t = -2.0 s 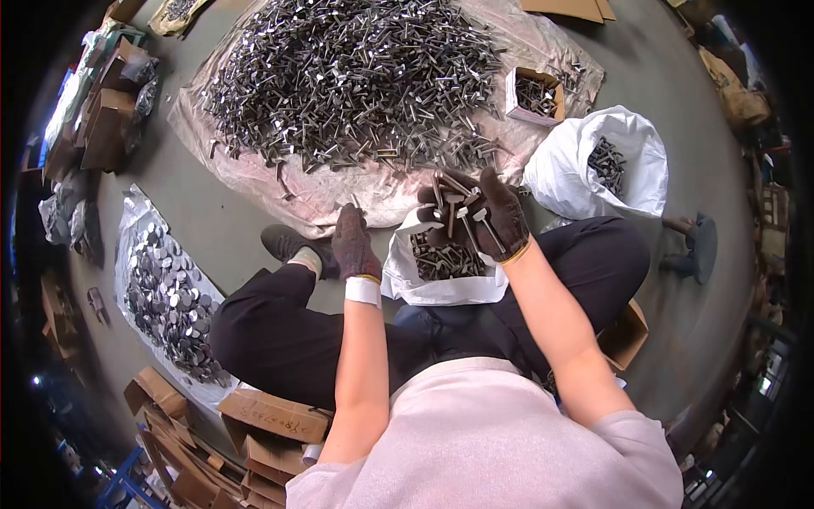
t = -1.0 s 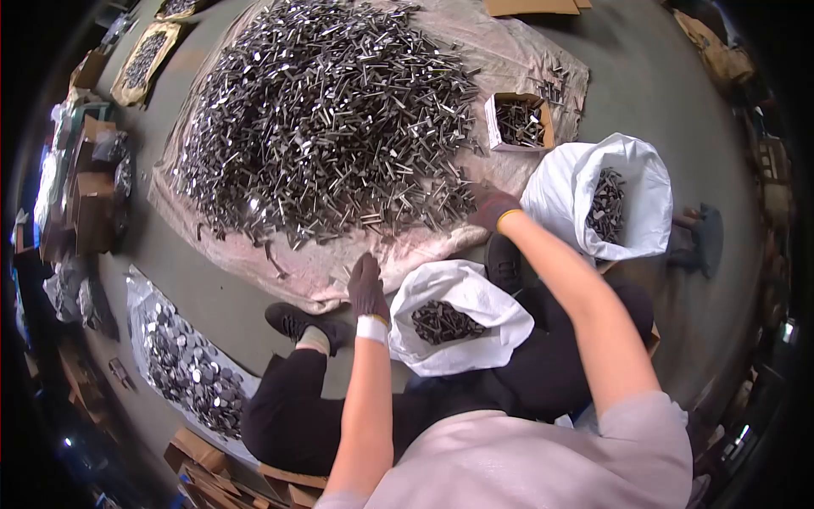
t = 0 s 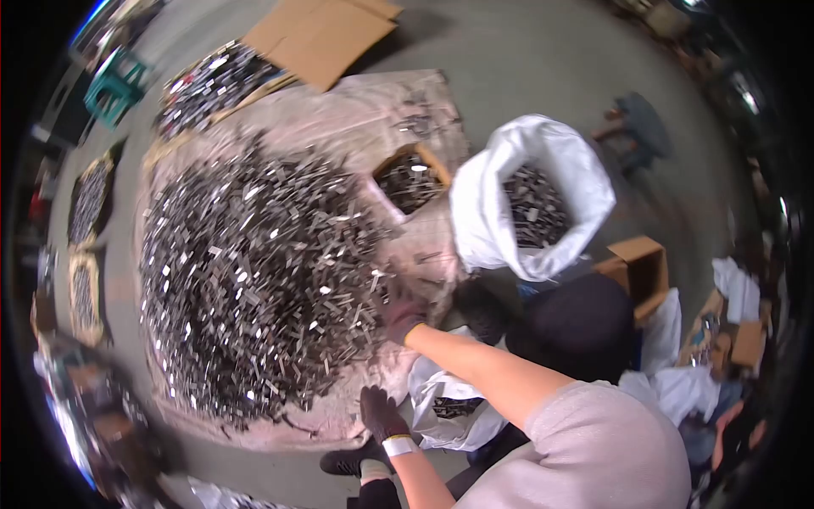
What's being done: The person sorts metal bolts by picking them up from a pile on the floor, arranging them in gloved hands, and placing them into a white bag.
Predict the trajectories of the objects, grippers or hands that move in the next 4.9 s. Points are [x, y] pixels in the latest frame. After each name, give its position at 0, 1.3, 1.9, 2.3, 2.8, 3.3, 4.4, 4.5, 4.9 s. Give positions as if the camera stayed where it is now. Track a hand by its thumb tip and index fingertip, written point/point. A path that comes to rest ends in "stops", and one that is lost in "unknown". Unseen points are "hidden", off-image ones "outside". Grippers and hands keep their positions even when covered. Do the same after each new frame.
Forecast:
handful of metal T-bolts: hidden [336, 356] [327, 374] [362, 384] [355, 385] [360, 395] stops
left hand: [363, 391]/[366, 385] [333, 350]/[355, 334] [308, 355]/[310, 342] [332, 368]/[341, 370] [328, 377]/[324, 355] [326, 384]/[328, 368] [329, 381]/[336, 368] stops
right hand: [386, 314]/[381, 291] [352, 357]/[339, 349] [469, 405]/[458, 397] [476, 417]/[456, 413] [546, 187]/[543, 183] [513, 165]/[509, 164] [532, 185]/[529, 180] [538, 182]/[536, 179] [530, 173]/[528, 175]

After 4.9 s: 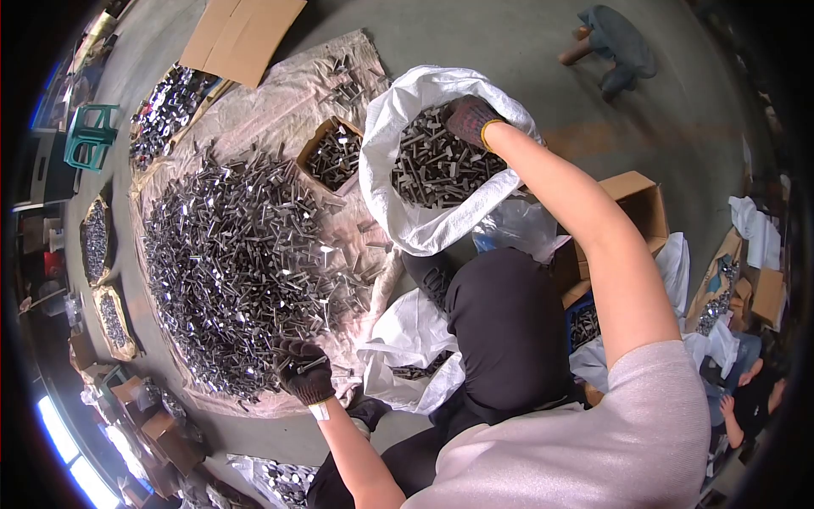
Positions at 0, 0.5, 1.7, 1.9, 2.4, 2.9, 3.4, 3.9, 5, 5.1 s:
handful of metal T-bolts: [300, 363] [301, 364] [302, 370] [303, 372] [305, 375] [310, 379] [309, 381] [307, 379] [307, 406] [304, 410]
metal T-bolt: hidden hidden hidden hidden [436, 120] [442, 141] [444, 137] [436, 121] [322, 428] hidden
left hand: [273, 357]/[274, 345] [274, 358]/[273, 345] [273, 363]/[272, 352] [274, 366]/[272, 354] [279, 369]/[275, 356] [284, 371]/[279, 360] [284, 376]/[279, 363] [284, 377]/[274, 356] [282, 414]/[276, 389] [287, 418]/[281, 393]
right hand: [453, 120]/[455, 122] [451, 118]/[454, 121] [453, 115]/[458, 116] [442, 119]/[451, 116] [448, 119]/[443, 124] [464, 134]/[456, 127] [461, 128]/[455, 124] [442, 116]/[433, 112] [360, 454]/[347, 444] [350, 455]/[340, 446]

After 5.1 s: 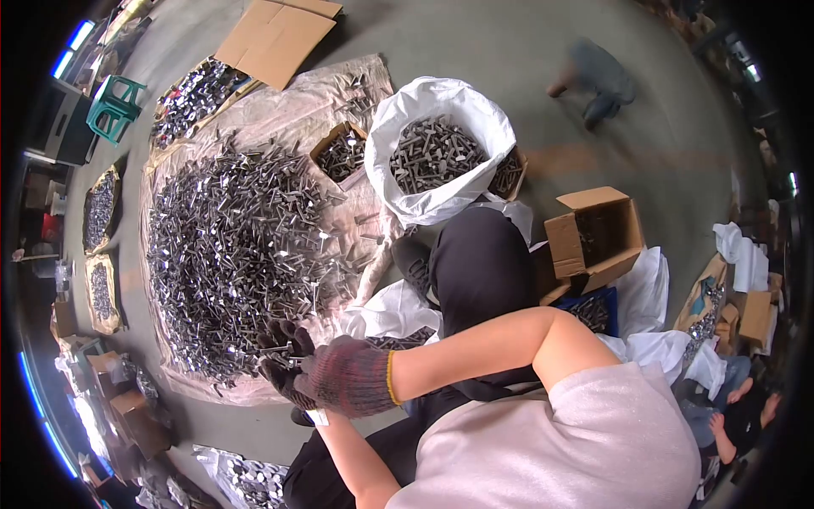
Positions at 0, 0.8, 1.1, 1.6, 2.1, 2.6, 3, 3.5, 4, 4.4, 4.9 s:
handful of metal T-bolts: [282, 356] [306, 352] [315, 350] [310, 342] [313, 350] [309, 347] [308, 350] [306, 348] [296, 343] [300, 333] [312, 335]
metal T-bolt: hidden hidden hidden hidden hidden [429, 134] [427, 136] [403, 113] [365, 57] hidden hidden
left hand: [265, 363]/[265, 334] [296, 351]/[296, 326] [287, 350]/[286, 325] [283, 343]/[279, 319] [283, 353]/[282, 327] [280, 348]/[279, 322] [282, 351]/[278, 326] [278, 351]/[276, 324] [269, 345]/[268, 321] [277, 333]/[271, 310] [283, 328]/[280, 304]
right hand: [321, 390]/[313, 378] [310, 352]/[306, 343] [454, 126]/[457, 126] [456, 129]/[459, 130] [456, 129]/[458, 130] [437, 120]/[434, 120] [441, 120]/[436, 119] [415, 91]/[412, 96] [367, 46]/[365, 42] [440, 94]/[431, 98] [455, 135]/[450, 134]

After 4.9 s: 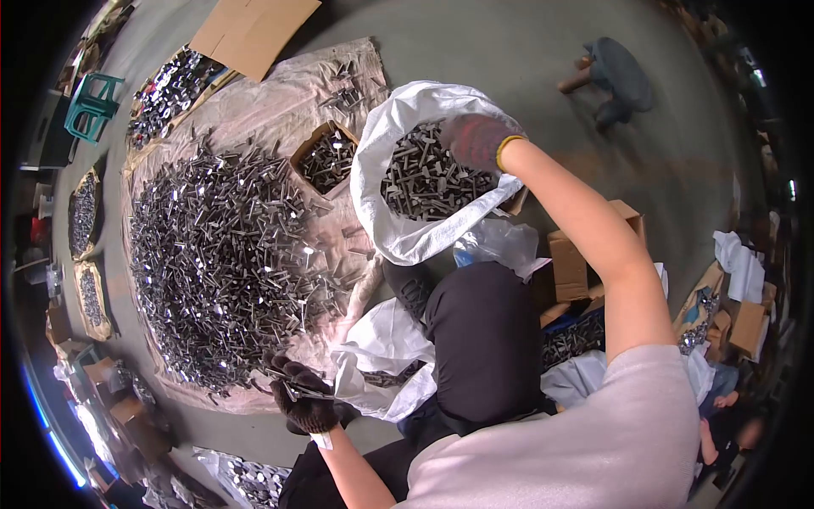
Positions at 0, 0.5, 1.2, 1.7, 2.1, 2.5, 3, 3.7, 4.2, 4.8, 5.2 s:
handful of metal T-bolts: [303, 388] [300, 386] [289, 393] [311, 434] [320, 444] [329, 453] [339, 453] [344, 449] [343, 445] [308, 427] [330, 421]
left hand: [272, 383]/[266, 357] [272, 382]/[267, 356] [257, 403]/[255, 362] [276, 443]/[270, 412] unknown
right hand: [459, 148]/[452, 145] [463, 171]/[461, 168] [477, 159]/[456, 149] [349, 455]/[335, 445] [354, 460]/[340, 447] [351, 465]/[337, 460] [337, 442]/[332, 434] [346, 439]/[343, 430] [341, 419]/[331, 407] [298, 392]/[274, 412] [322, 383]/[298, 404]

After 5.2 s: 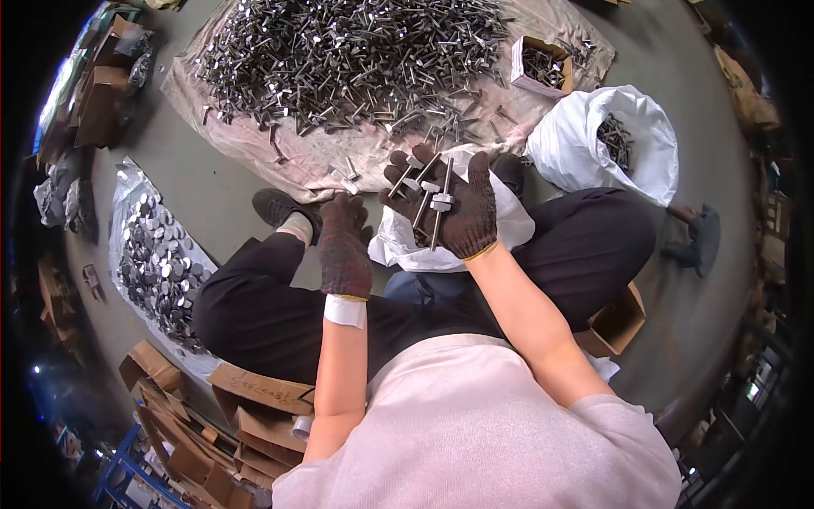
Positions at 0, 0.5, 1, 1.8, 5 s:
handful of metal T-bolts: [427, 192] [434, 197] [446, 210] hidden hidden
left hand: [324, 202]/[342, 191] [354, 199]/[372, 196] [337, 193]/[357, 189] [329, 133]/[337, 134] [561, 105]/[574, 107]
right hand: [488, 151]/[418, 146] [491, 155]/[422, 154] [432, 186]/[421, 203] [499, 119]/[496, 101] [506, 94]/[501, 83]

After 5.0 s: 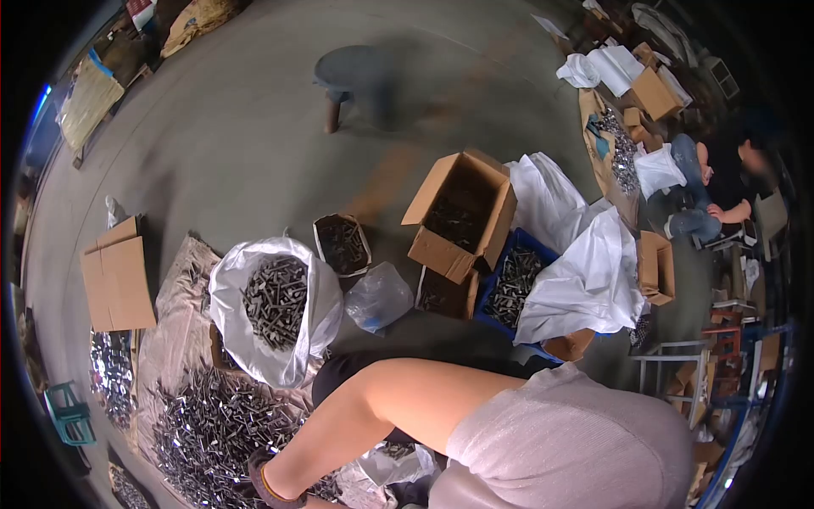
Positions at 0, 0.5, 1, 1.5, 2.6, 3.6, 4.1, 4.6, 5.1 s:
left hand: [267, 401]/[262, 389] [291, 360]/[289, 349] outside outside outside outside outside outside outside
right hand: [291, 491]/[281, 480] [313, 490]/[301, 468] [318, 499]/[307, 491] outside outside outside outside outside outside

